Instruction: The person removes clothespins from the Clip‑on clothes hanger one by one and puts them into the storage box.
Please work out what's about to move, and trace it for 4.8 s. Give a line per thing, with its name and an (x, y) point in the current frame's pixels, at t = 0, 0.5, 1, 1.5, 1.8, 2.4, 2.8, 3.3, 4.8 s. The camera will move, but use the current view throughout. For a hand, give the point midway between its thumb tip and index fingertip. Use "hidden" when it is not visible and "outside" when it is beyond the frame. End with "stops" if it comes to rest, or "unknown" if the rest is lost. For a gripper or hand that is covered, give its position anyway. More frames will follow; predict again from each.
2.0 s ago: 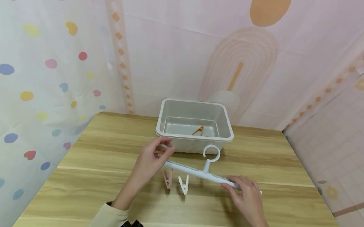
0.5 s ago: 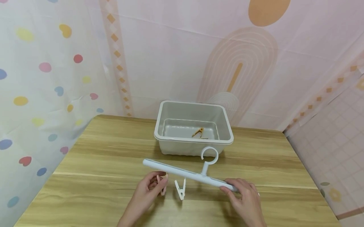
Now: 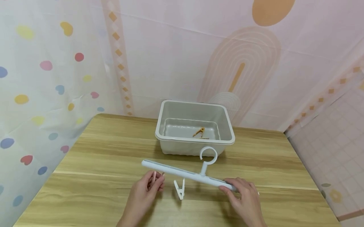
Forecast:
left hand: (156, 178) (152, 179) (158, 175) (159, 171) (156, 173) (151, 171) (151, 173) (156, 175) (160, 178)

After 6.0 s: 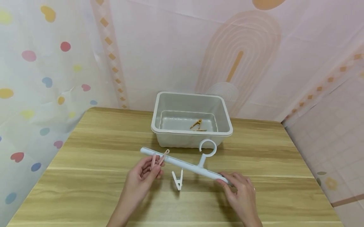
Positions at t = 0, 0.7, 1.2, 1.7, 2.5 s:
pink clothespin: (159, 161) (163, 142) (168, 131) (173, 127) (180, 115)
left hand: (153, 161) (158, 143) (163, 132) (168, 128) (176, 115)

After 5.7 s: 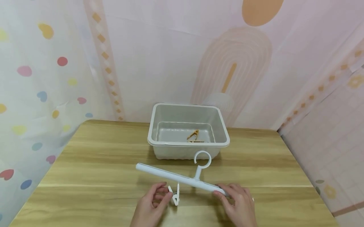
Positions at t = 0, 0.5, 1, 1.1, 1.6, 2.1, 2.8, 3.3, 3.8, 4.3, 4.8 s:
white clothespin: (176, 197) (173, 196) (164, 193) (163, 193) (165, 190) (168, 192) (167, 190) (167, 194) (168, 197) (169, 198) (165, 194)

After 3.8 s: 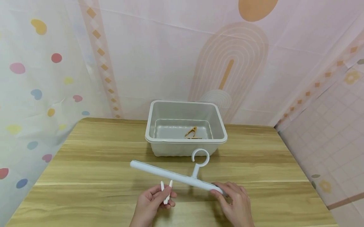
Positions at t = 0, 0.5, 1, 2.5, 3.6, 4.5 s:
white clothespin: (167, 194) (168, 195) (164, 192) (164, 171) (169, 132) (174, 120)
left hand: (165, 186) (165, 187) (163, 190) (158, 171) (164, 134) (167, 123)

